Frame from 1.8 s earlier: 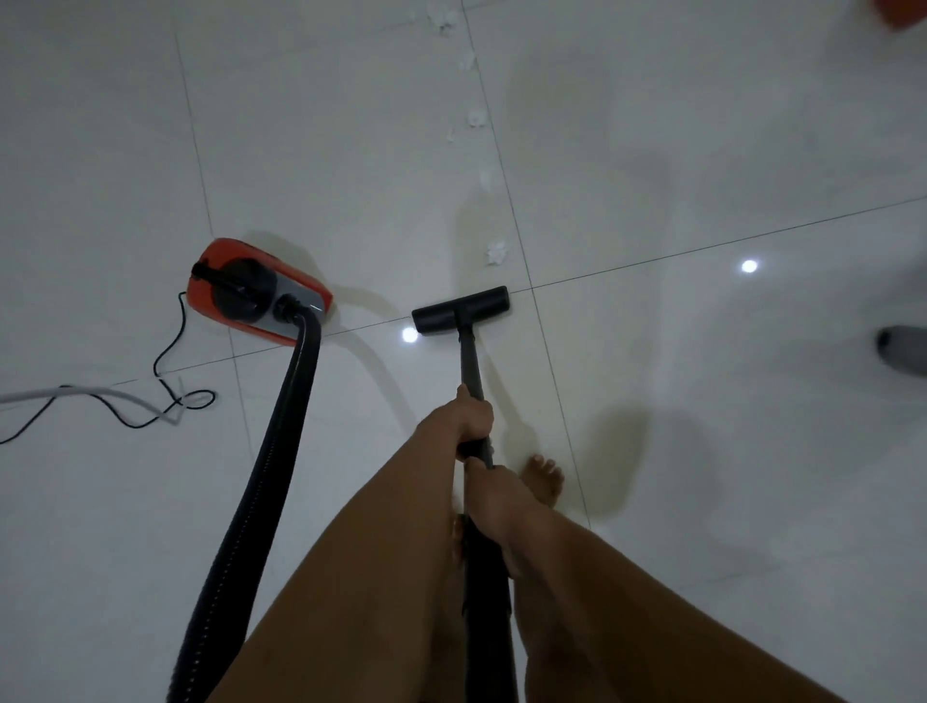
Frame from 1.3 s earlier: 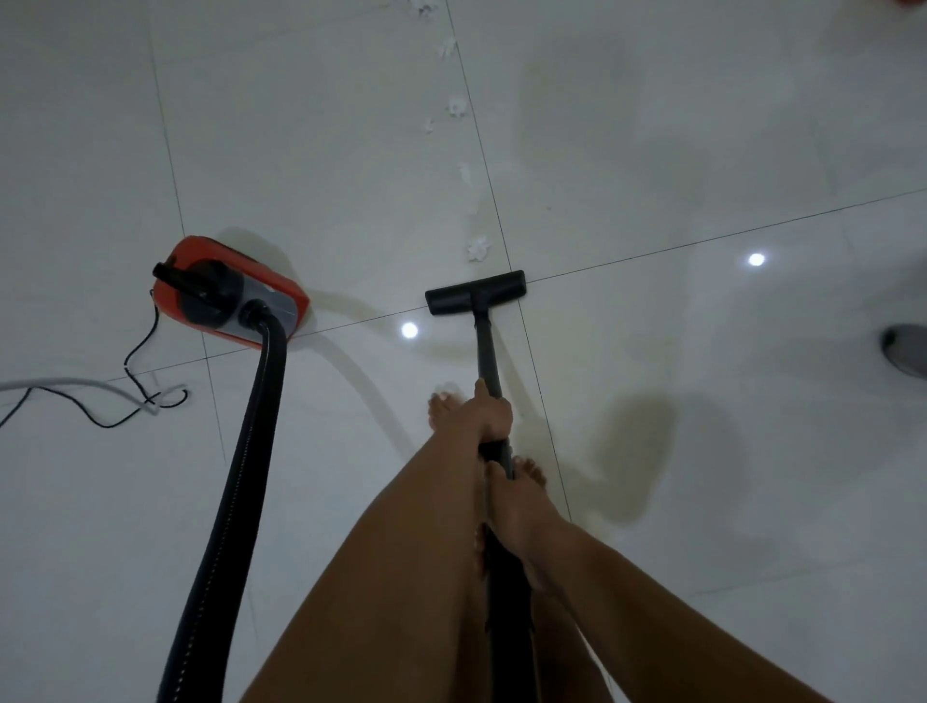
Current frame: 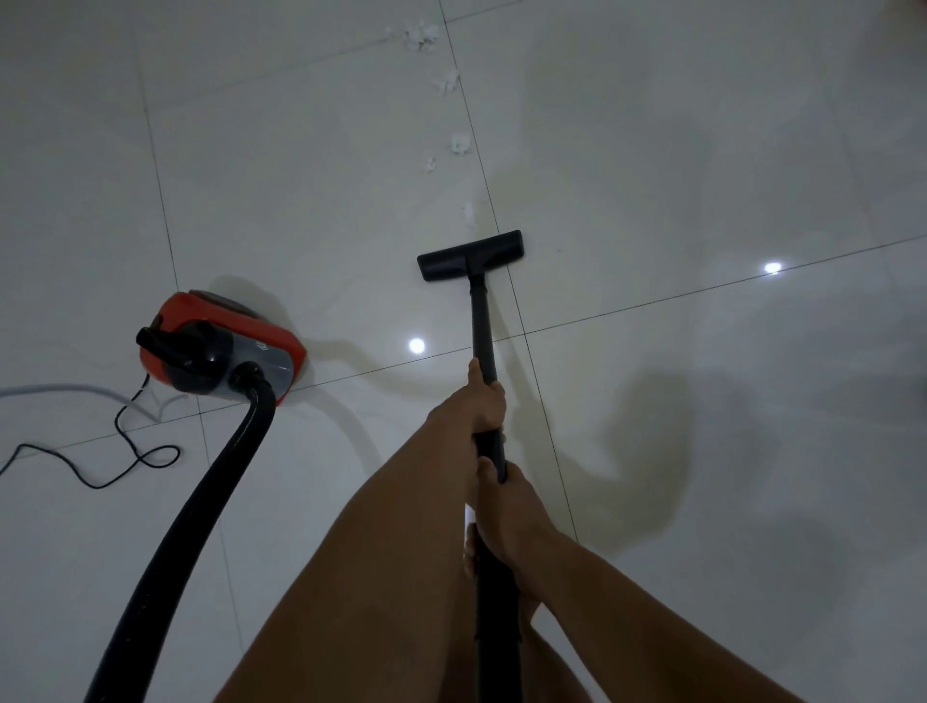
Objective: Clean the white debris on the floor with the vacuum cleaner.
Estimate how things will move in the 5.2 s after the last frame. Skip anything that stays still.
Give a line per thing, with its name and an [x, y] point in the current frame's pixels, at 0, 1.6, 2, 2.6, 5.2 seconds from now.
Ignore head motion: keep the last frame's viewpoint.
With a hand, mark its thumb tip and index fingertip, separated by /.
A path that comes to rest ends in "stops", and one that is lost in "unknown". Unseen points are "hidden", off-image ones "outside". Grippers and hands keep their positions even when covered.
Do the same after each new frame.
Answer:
black vacuum wand with floor nozzle and hose: [485, 377] [462, 279] [457, 237] [439, 170] outside
left hand: [496, 384]/[469, 356] [473, 290]/[448, 270] [468, 239]/[445, 226] [451, 188]/[429, 175] outside

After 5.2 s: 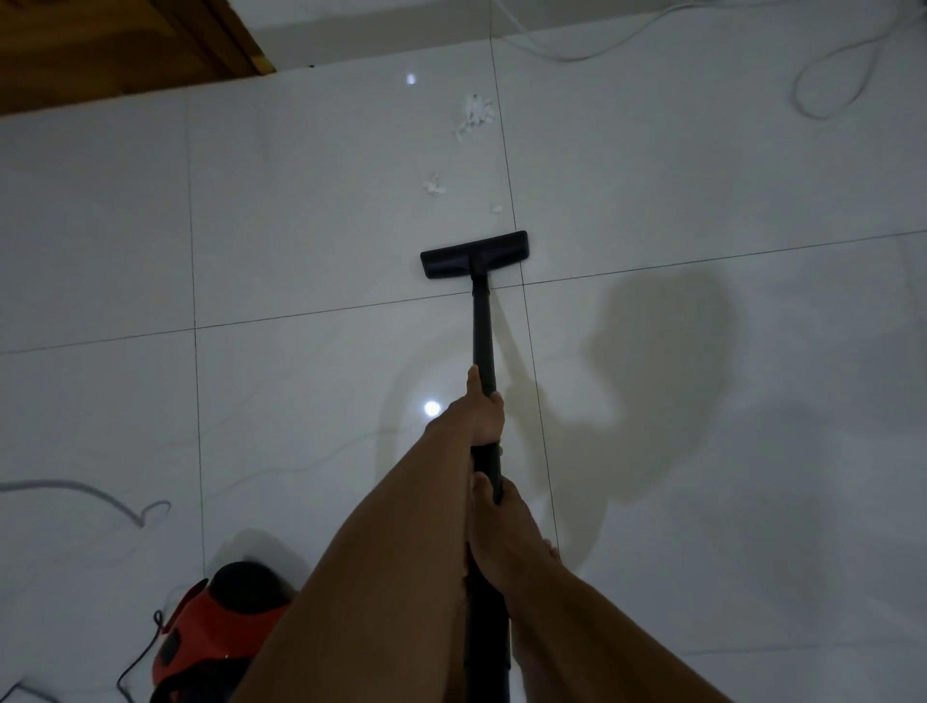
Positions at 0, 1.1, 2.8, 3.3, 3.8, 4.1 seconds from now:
black vacuum wand with floor nozzle and hose: [485, 380] [452, 262] [459, 222] [463, 198] [454, 134] [437, 43]
left hand: [495, 393]/[470, 362] [465, 289]/[445, 265] [466, 233]/[447, 213] [471, 207]/[450, 189] [463, 120]/[452, 124] [452, 69]/[446, 91]
right hand: [477, 482]/[477, 484] [430, 321]/[419, 357] unknown

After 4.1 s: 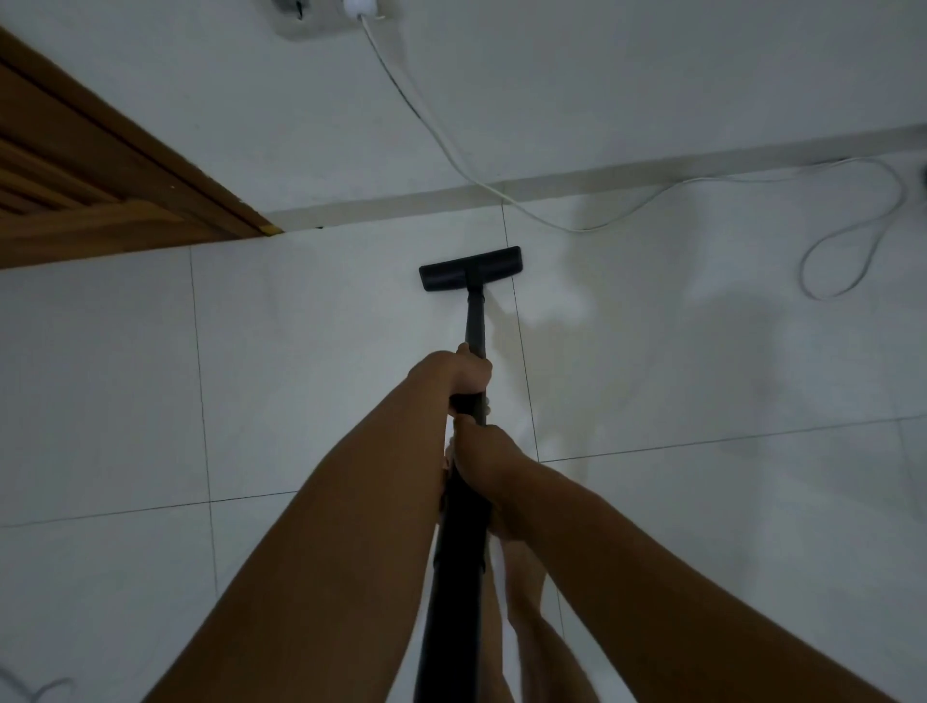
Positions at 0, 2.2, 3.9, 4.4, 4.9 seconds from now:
black vacuum wand with floor nozzle and hose: [472, 374] outside outside outside outside
left hand: [483, 368]/[474, 363] [534, 688]/[504, 628] outside outside outside
right hand: [456, 437]/[449, 449] outside outside unknown

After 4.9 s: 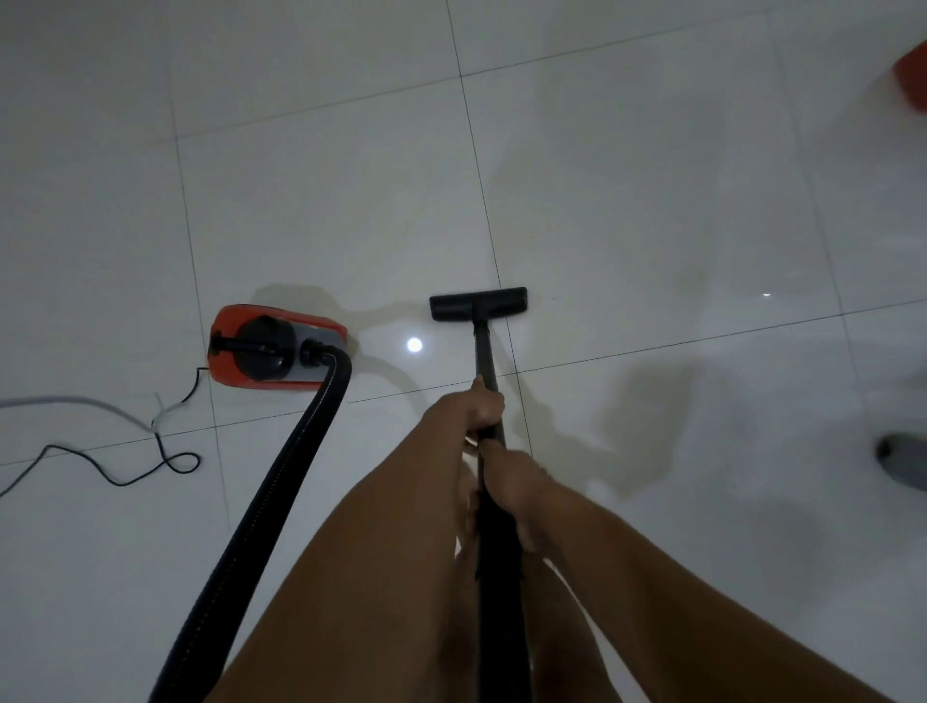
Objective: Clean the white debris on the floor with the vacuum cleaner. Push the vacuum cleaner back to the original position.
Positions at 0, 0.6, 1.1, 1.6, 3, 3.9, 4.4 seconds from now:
black vacuum wand with floor nozzle and hose: [488, 406] [457, 342] [409, 296] [380, 185] outside [282, 115] [273, 168]
left hand: [497, 400]/[484, 379] [461, 345]/[471, 337] [424, 290]/[441, 283] [216, 95]/[297, 181] [256, 91]/[235, 33] [278, 101]/[283, 75] [267, 134]/[269, 120]
right hand: [483, 447]/[461, 467] [442, 363]/[434, 376] [388, 329]/[393, 327] [376, 191]/[377, 197] outside [234, 175]/[296, 180] [248, 203]/[287, 194]

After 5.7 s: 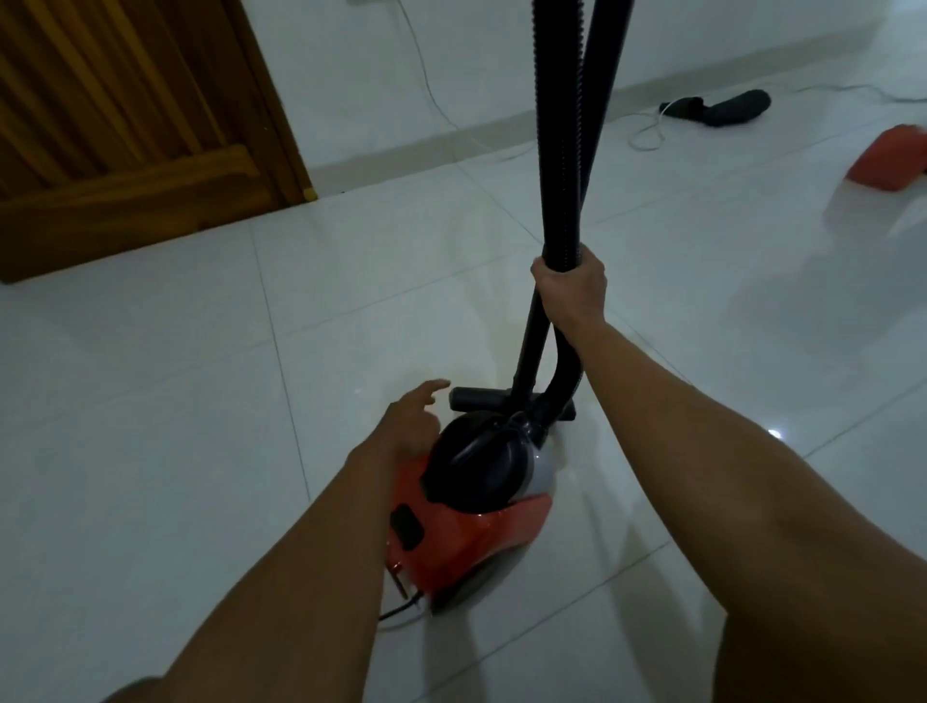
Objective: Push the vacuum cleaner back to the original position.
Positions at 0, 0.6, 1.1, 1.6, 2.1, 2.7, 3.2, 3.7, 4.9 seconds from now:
red and black vacuum cleaner canister: [468, 504] [468, 504] [468, 504] [468, 504] [473, 498] [443, 431] [244, 259] outside outside
black vacuum wand with floor nozzle and hose: [562, 239] [527, 267] [517, 265] [527, 264] [530, 264] [471, 81] outside outside outside
left hand: [432, 416]/[446, 382] [406, 531]/[422, 435] [393, 536]/[420, 435] [422, 462]/[427, 426] [509, 431]/[496, 436] [468, 326]/[455, 350] [202, 21]/[210, 85] outside outside
right hand: [540, 263]/[547, 266] [509, 278]/[519, 281] [497, 276]/[508, 277] [507, 274]/[518, 275] [509, 273]/[519, 272] [442, 76]/[459, 70] outside outside outside

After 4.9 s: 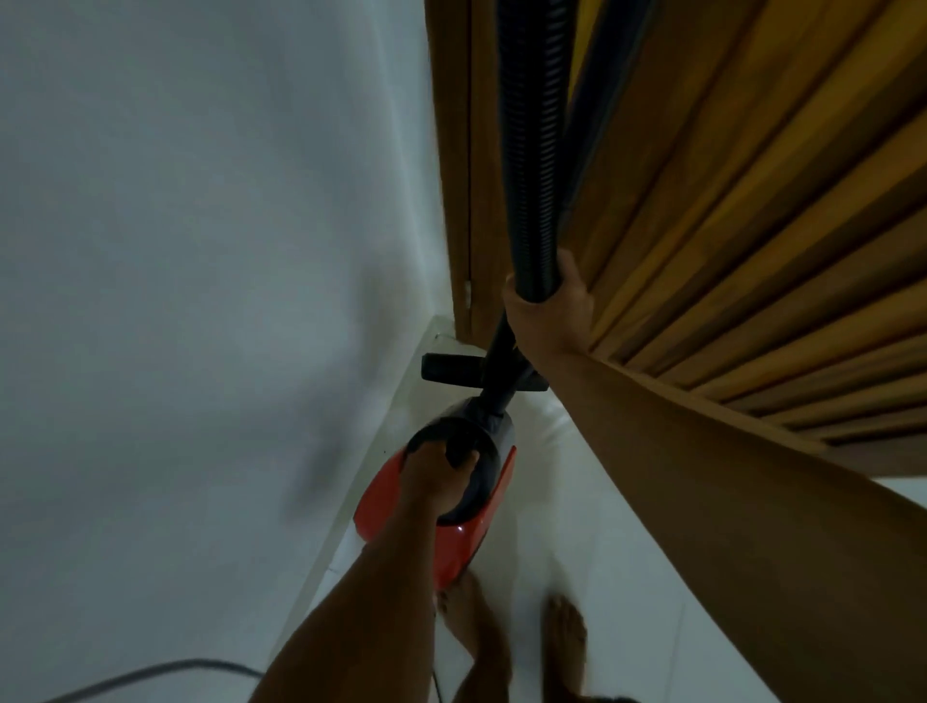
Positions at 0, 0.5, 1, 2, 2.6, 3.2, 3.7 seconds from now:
red and black vacuum cleaner canister: [442, 493] [415, 441] [421, 439] [417, 449] [414, 460] [422, 440] [423, 438]
black vacuum wand with floor nozzle and hose: [542, 246] [479, 259] [466, 278] [453, 282] stops
left hand: [478, 449]/[450, 447] [432, 404]/[419, 415] [437, 400]/[429, 411] [432, 411]/[423, 426] [427, 421]/[419, 437] [436, 401]/[427, 410] [432, 399]/[425, 398]
right hand: [507, 279]/[533, 252] [457, 286]/[475, 268] [449, 302]/[466, 291] [436, 310]/[455, 300] [437, 302]/[461, 284] [441, 312]/[455, 294] [444, 315]/[456, 305]

